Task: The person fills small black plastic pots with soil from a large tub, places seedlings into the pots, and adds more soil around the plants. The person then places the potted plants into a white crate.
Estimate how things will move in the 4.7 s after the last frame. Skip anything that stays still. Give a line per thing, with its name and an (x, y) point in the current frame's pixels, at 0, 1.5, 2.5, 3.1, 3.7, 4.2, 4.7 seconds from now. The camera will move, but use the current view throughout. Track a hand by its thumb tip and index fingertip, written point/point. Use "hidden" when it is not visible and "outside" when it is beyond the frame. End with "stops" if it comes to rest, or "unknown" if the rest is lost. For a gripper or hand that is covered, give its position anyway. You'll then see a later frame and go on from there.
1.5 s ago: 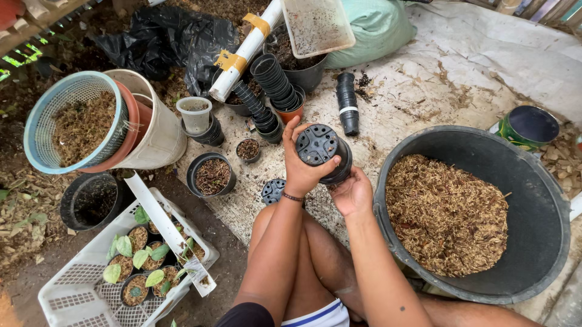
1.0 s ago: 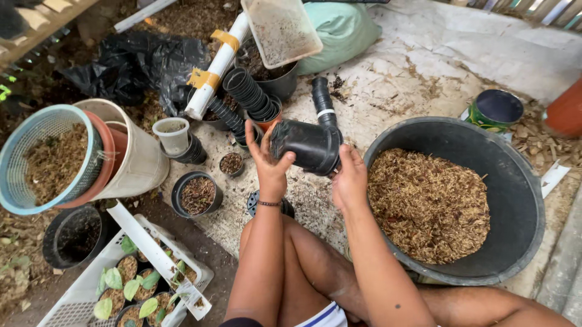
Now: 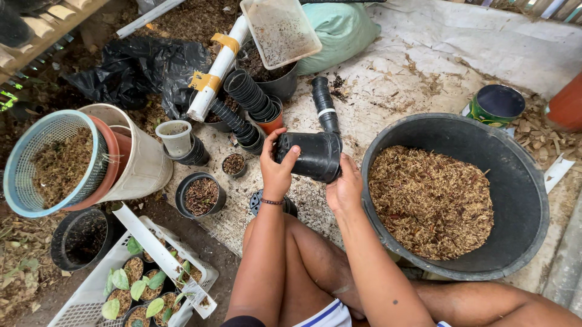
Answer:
black plastic pot: (334, 157) hidden hidden hidden (314, 161) (310, 183) (324, 195)
black plastic pot: (306, 155) (265, 206) (264, 210) (258, 213) (253, 201) (251, 201) (249, 186)
left hand: (297, 147)/(286, 130) (270, 228)/(268, 190) (273, 228)/(266, 198) (266, 233)/(257, 197) (266, 224)/(246, 196) (247, 228)/(223, 215) (258, 214)/(226, 203)
right hand: (344, 156)/(338, 153) (278, 193)/(273, 200) (278, 200)/(274, 207) (281, 212)/(279, 211) (350, 153)/(344, 153) (332, 183)/(327, 180) (340, 196)/(330, 196)

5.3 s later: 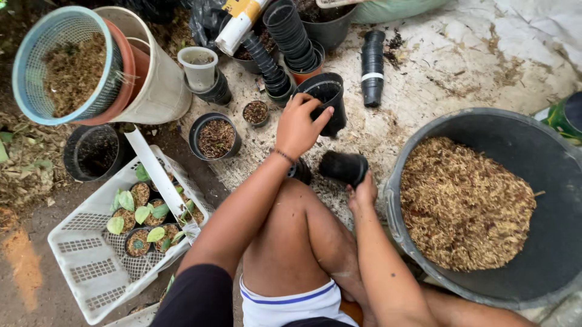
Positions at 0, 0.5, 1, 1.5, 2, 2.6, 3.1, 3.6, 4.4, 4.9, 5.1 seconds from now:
black plastic pot: (343, 168) (382, 145) (394, 137) (326, 122) (257, 71) (295, 82) (409, 138) (409, 149) (426, 159) (429, 175) (431, 179)
black plastic pot: (323, 103) (335, 126) (350, 149) stops
left hand: (330, 110)/(319, 105) (343, 136)/(337, 135) (351, 101)/(355, 118) (317, 110)/(331, 109) (263, 79)/(272, 63) (291, 87)/(307, 69) (404, 143)/(410, 136) (407, 171)/(406, 151) (431, 191)/(422, 137) (418, 198)/(424, 170) (417, 198)/(421, 178)
right hand: (371, 169)/(362, 167) (366, 175)/(372, 171) (381, 172)/(389, 171) (320, 168)/(335, 145) (335, 155)/(341, 141) outside outside (458, 197)/(486, 176) (404, 206)/(431, 176) (453, 183)/(468, 170) (476, 169)/(511, 165)

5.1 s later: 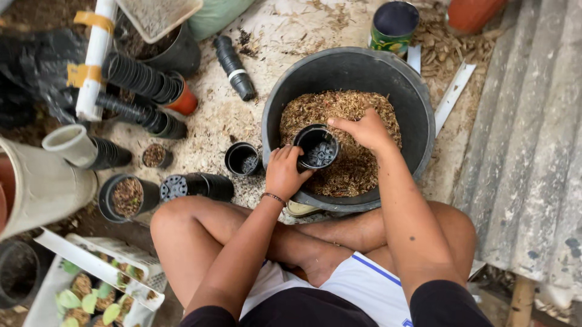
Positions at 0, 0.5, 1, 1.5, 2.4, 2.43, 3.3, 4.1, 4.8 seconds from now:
black plastic pot: (316, 147) (317, 143) (293, 128) (301, 143) (330, 164) stops
seedling on a white plastic support: (414, 60) (414, 60) (414, 60) (414, 60) (414, 60) (414, 60) (409, 84) (433, 90) (398, 37)
left hand: (312, 171)/(301, 154) (312, 167)/(303, 152) (292, 155)/(275, 143) (298, 167)/(283, 155) (302, 153)/(298, 151) (302, 153)/(299, 149) (295, 151)/(294, 148) (300, 150)/(299, 144) (341, 145)/(337, 120)
right hand: (332, 121)/(360, 101) (318, 128)/(334, 118) (327, 167)/(327, 134) (346, 157)/(347, 146) (356, 128)/(356, 130) (358, 132)/(356, 132) (403, 131)/(414, 135) (437, 107)/(437, 115) (379, 130)/(405, 117)

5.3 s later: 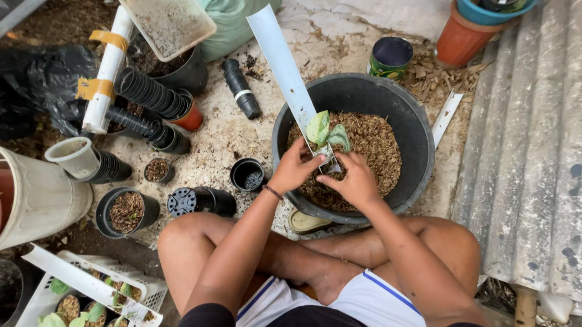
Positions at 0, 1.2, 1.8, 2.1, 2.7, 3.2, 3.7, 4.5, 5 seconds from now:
seedling on a white plastic support: (296, 98) (307, 135) (309, 130) (305, 141) (309, 132) (308, 128) (309, 129) (311, 130) (316, 126)
left hand: (323, 157)/(316, 136) (321, 173)/(318, 158) (321, 171)/(318, 154) (320, 170)/(320, 158) (321, 172)/(319, 152) (321, 173)/(319, 154) (321, 170)/(318, 151) (318, 171)/(319, 149) (318, 169)/(316, 141)
right hand: (320, 178)/(336, 153) (342, 177)/(345, 165) (340, 173)/(345, 158) (342, 174)/(339, 158) (340, 173)/(343, 160) (340, 172)/(341, 161) (342, 178)/(343, 156) (334, 215)/(346, 188) (341, 211)/(349, 192)

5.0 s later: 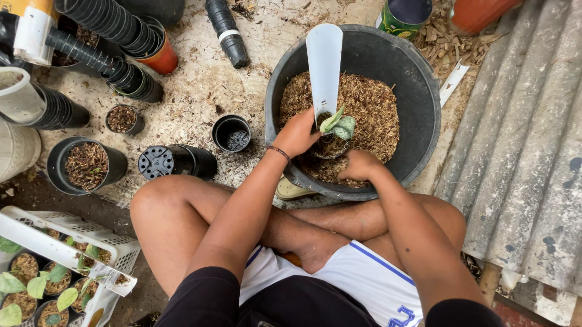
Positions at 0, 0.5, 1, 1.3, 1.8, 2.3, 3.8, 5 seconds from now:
seedling on a white plastic support: (326, 84) (326, 74) (326, 79) (329, 84) (325, 90) (319, 91) (351, 96) (358, 97)
left hand: (322, 134)/(324, 101) (317, 134)/(321, 96) (318, 134)/(324, 101) (321, 141)/(324, 101) (319, 151)/(322, 102) (319, 135)/(322, 108) (327, 137)/(327, 116) (326, 135)/(327, 114)
right hand: (339, 179)/(348, 160) (321, 155)/(335, 124) (321, 166)/(325, 152) (332, 151)/(334, 139) (347, 143)/(357, 120) (355, 146)/(365, 112) (345, 90)/(348, 96) (339, 117)/(329, 113)

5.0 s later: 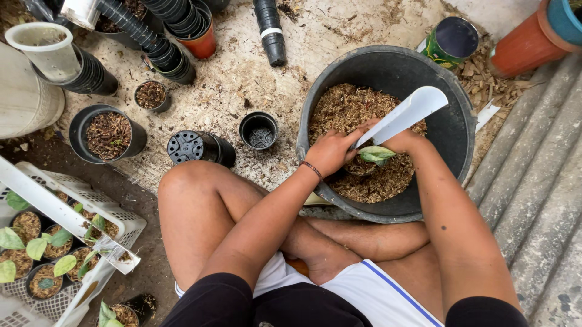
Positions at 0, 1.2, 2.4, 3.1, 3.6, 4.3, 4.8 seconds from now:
seedling on a white plastic support: (397, 123) (386, 123) (400, 123) (400, 116) (401, 112) (400, 118) (401, 112)
right hand: (368, 136)/(358, 130) (367, 183)/(372, 154) (367, 132)/(361, 126) (389, 158)/(384, 151) (402, 138)/(383, 136) (351, 199)/(368, 190) (346, 199)/(361, 193)

